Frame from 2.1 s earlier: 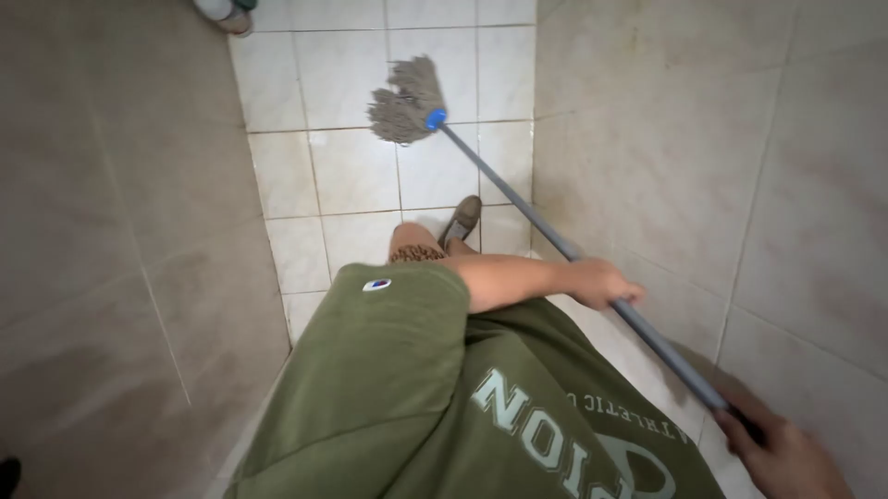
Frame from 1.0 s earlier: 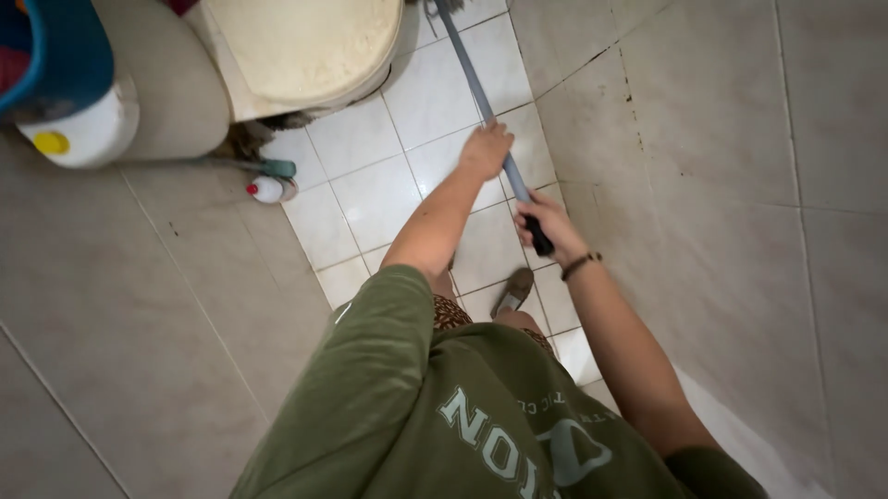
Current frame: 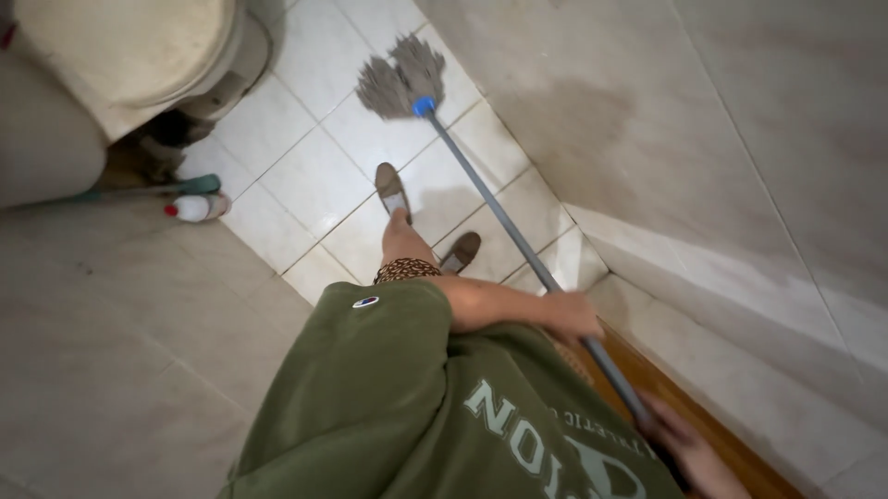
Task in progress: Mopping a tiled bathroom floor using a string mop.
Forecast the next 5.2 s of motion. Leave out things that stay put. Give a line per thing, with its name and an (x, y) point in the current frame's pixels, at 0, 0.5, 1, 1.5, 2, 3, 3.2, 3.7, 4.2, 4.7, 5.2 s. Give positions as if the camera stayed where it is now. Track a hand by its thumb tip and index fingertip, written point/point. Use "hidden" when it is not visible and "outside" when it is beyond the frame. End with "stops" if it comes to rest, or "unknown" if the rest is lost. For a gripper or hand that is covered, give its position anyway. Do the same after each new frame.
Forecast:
string mop with grey handle: (497, 209) (523, 228) (402, 67) (398, 114) (495, 297) (511, 321) (490, 291) (434, 164) (480, 293) (534, 412) (533, 347)
left hand: (579, 351)/(583, 339) (579, 353)/(579, 347) (445, 170)/(451, 158) (436, 210)/(445, 198) (489, 409)/(502, 414) (484, 411)/(499, 415) (473, 378)/(481, 380) (429, 243)/(441, 244) (476, 379)/(492, 383) outside (539, 442)/(557, 442)
right hand: (648, 417)/(641, 398) (626, 436)/(637, 398) (462, 227)/(465, 181) (448, 269)/(451, 232) outside/(516, 463) outside/(499, 495) (452, 498)/(484, 456) (434, 343)/(452, 301) outside/(510, 476) outside unknown

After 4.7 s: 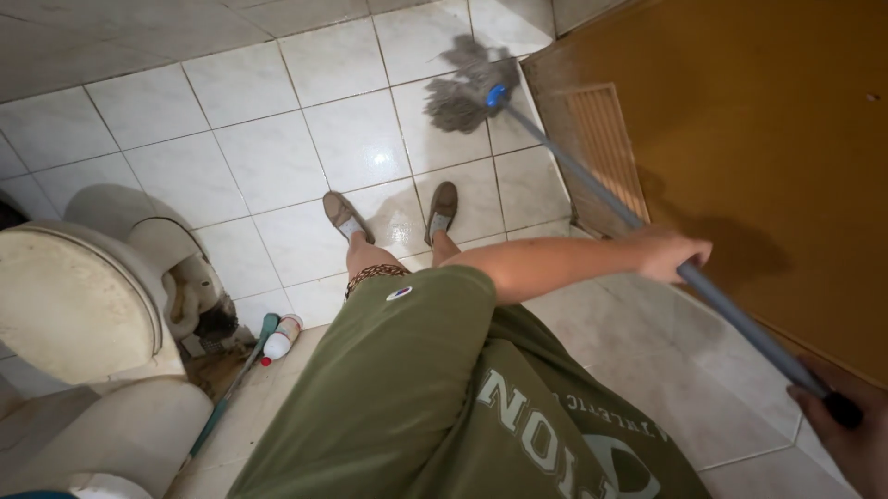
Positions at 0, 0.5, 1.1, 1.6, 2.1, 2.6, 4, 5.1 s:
string mop with grey handle: (590, 182) (503, 148) (157, 173) (276, 170) (519, 193) (528, 162) (298, 174) (247, 189)
left hand: (685, 279)/(695, 267) (599, 202)/(611, 183) (294, 174)/(278, 159) (418, 180)/(409, 170) (666, 289)/(672, 272) (666, 227)/(663, 220) (431, 179)/(432, 166) (378, 193)/(376, 182)

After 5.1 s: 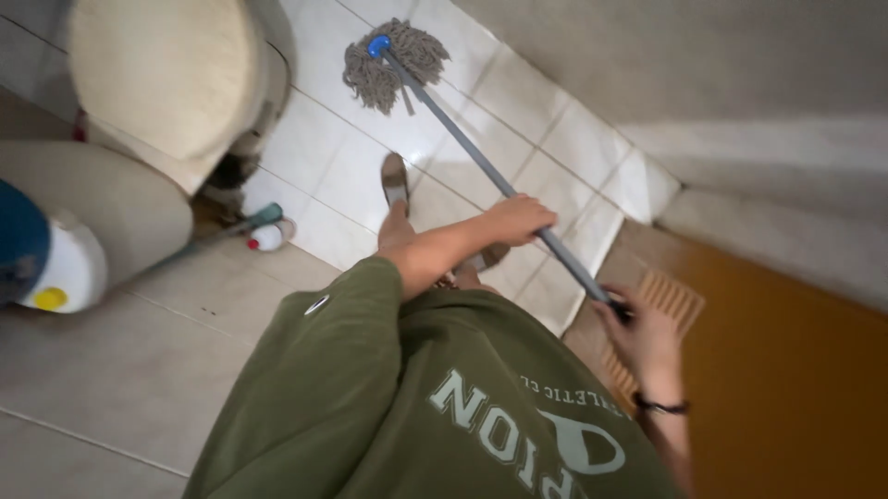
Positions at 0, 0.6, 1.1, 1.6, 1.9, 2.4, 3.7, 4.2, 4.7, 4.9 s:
string mop with grey handle: (469, 148) outside (371, 34) (459, 109) (423, 44) outside (399, 37) (456, 103) outside outside
left hand: (537, 235)/(546, 228) (366, 51)/(359, 12) (477, 139)/(474, 112) (600, 222)/(599, 215) (519, 129)/(512, 128) outside (506, 139)/(515, 132) (580, 237)/(592, 233) (431, 54)/(437, 11) outside
right hand: (596, 303)/(606, 286) (379, 55)/(376, 32) (511, 160)/(508, 134) (678, 259)/(654, 248) (582, 157)/(555, 157) outside (562, 170)/(547, 182) (655, 287)/(645, 271) (472, 69)/(467, 55) outside

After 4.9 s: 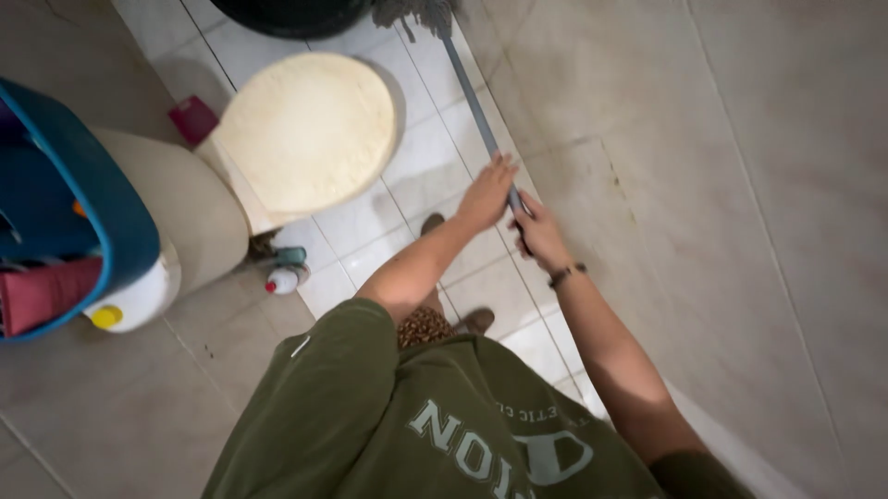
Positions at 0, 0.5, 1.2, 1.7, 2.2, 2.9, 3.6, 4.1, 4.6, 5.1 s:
string mop with grey handle: (479, 115) (456, 43) (539, 268) (521, 268) (449, 58) (477, 126) (558, 289) (491, 252) (495, 358) (461, 424)
left hand: (503, 193)/(515, 166) (496, 137)/(504, 115) (627, 402)/(640, 397) (589, 396)/(603, 392) (482, 140)/(491, 122) (517, 213)/(519, 201) (648, 373)/(646, 359) (544, 301)/(546, 291) (580, 409)/(572, 392) (538, 418)/(539, 410)
right hand: (517, 209)/(519, 191) (503, 147)/(505, 117) (662, 463)/(663, 422) (625, 445)/(617, 405) (494, 170)/(498, 142) (540, 259)/(539, 226) (715, 417)/(684, 390) (571, 353)/(557, 320) outside/(655, 469) outside/(626, 460)

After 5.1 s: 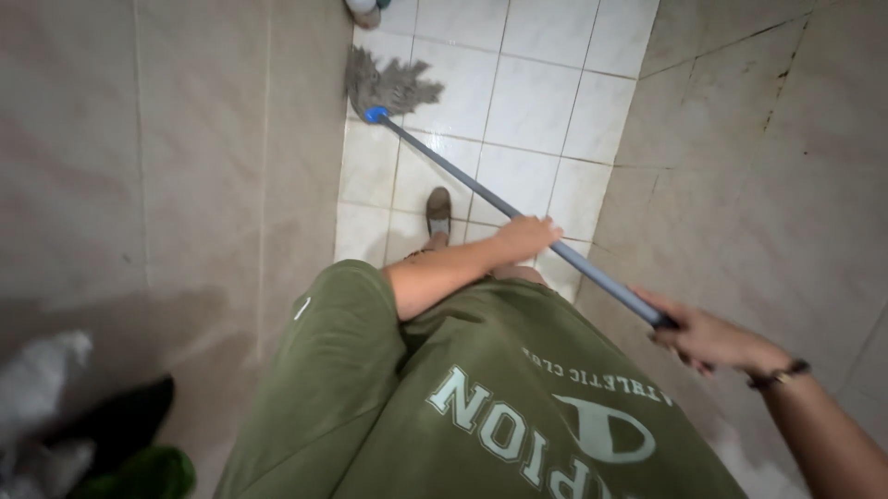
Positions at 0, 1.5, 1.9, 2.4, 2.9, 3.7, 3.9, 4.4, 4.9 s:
string mop with grey handle: (483, 193) (605, 202) (460, 169) (477, 195) (614, 245) (582, 236) (534, 222) (460, 215) (500, 273)
left hand: (547, 243)/(552, 239) (663, 253)/(671, 244) (512, 191)/(512, 181) (527, 215)/(529, 207) (667, 279)/(669, 270) (633, 262)/(649, 255) (581, 239)/(598, 227) (497, 219)/(511, 203) (534, 271)/(540, 261)
right hand: (651, 343)/(636, 290) (813, 360)/(841, 353) (635, 262)/(657, 241) (667, 306)/(683, 282) unknown

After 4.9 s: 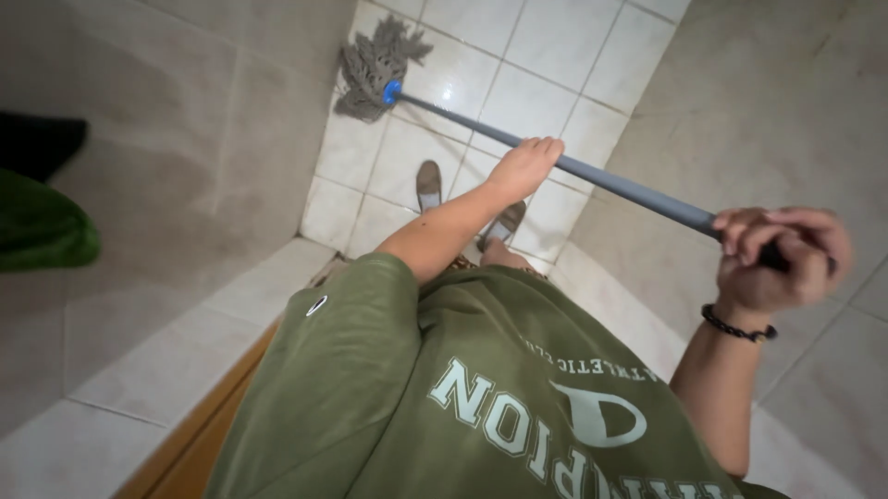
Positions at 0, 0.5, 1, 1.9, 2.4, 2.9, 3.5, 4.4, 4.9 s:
string mop with grey handle: (511, 140) (634, 207) (649, 218) (507, 106) (637, 108) (725, 128) (596, 58) (647, 74) (753, 135)
left hand: (543, 164)/(553, 153) (672, 242)/(687, 235) (682, 265)/(698, 270) (494, 114)/(501, 102) (645, 160)/(669, 148) (722, 198)/(735, 192) (579, 90)/(595, 75) (646, 137)/(676, 126) (753, 203)/(764, 195)
right hand: (799, 239)/(771, 226) outside unknown

